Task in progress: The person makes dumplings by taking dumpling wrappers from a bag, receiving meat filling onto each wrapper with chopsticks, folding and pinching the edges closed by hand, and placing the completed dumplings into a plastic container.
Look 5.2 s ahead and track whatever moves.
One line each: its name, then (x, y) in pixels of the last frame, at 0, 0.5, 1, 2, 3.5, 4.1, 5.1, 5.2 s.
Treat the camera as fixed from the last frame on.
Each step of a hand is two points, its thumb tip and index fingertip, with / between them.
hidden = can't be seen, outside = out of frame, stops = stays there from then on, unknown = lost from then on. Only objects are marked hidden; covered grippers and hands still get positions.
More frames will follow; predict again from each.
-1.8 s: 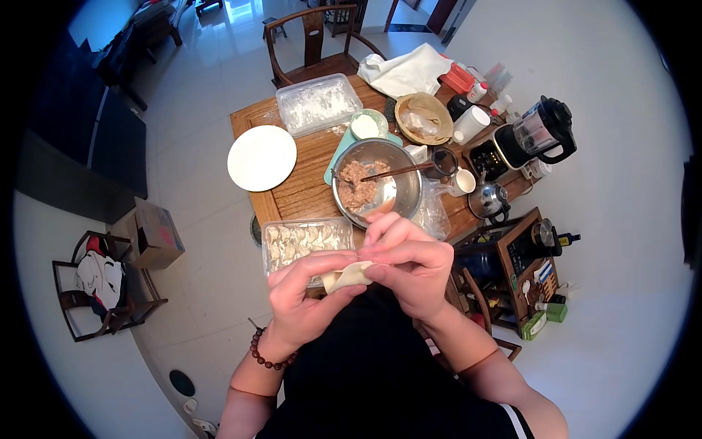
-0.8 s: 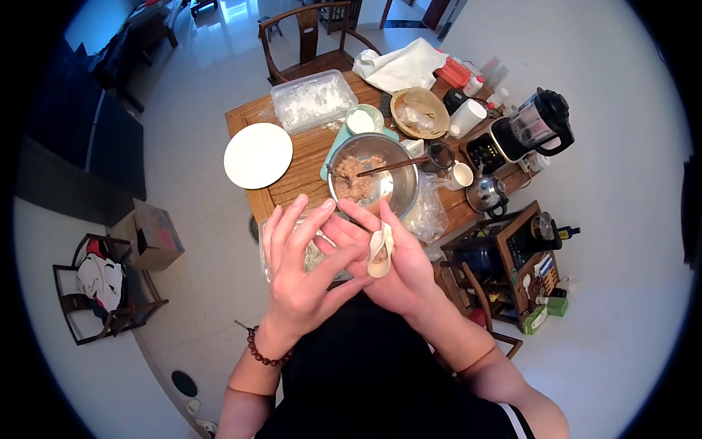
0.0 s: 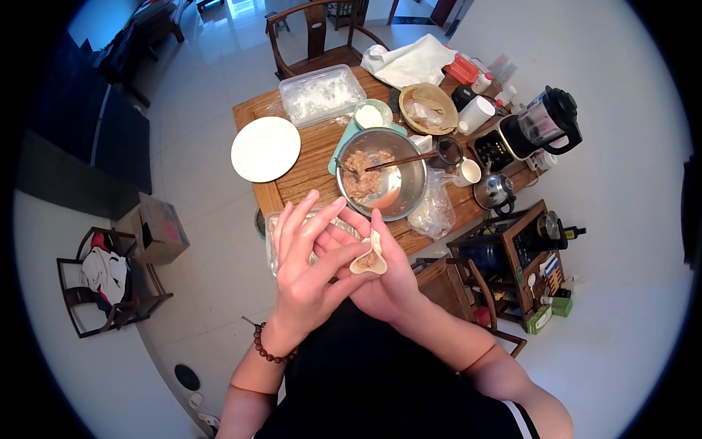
dumpling: (370, 258) (372, 256) (373, 248) (373, 251) (373, 265) (367, 260) (388, 225) (392, 209)
left hand: (368, 271)/(363, 243) (371, 269)/(365, 245) (372, 260)/(368, 245) (383, 273)/(369, 237) (365, 286)/(364, 262) (359, 279)/(354, 270) (380, 246)/(367, 212) (389, 235)/(338, 183)

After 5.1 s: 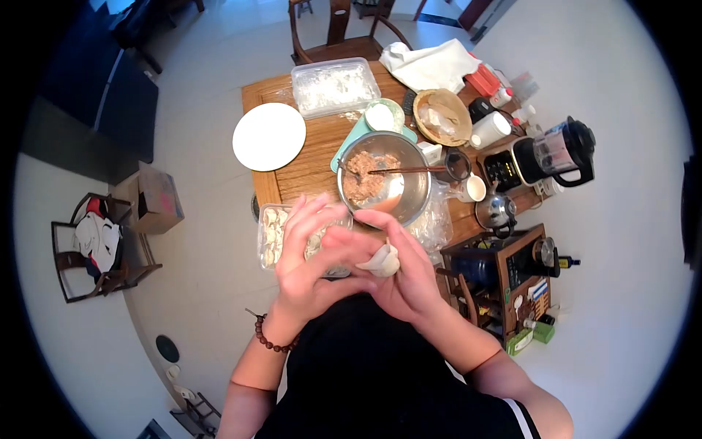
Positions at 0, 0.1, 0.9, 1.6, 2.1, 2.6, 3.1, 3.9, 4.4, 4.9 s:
dumpling: (381, 260) (387, 244) (356, 249) (363, 218) (369, 218) (377, 225) (378, 251) (293, 254) (294, 281) (316, 267)
left hand: (369, 277)/(360, 247) (379, 268)/(334, 208) (383, 245)/(371, 230) (380, 228)/(353, 192) (385, 226)/(346, 192) (384, 241)/(360, 211) (384, 266)/(365, 234) (300, 269)/(293, 253) (288, 292)/(286, 276) (260, 259)/(252, 247)
right hand: (394, 222)/(353, 216) (411, 205)/(372, 196) (390, 250)/(375, 219) (382, 214)/(375, 208) (381, 224)/(377, 213) (389, 235)/(384, 223) (397, 247)/(386, 239) (298, 274)/(296, 243) (287, 288)/(292, 270) (309, 271)/(315, 257)

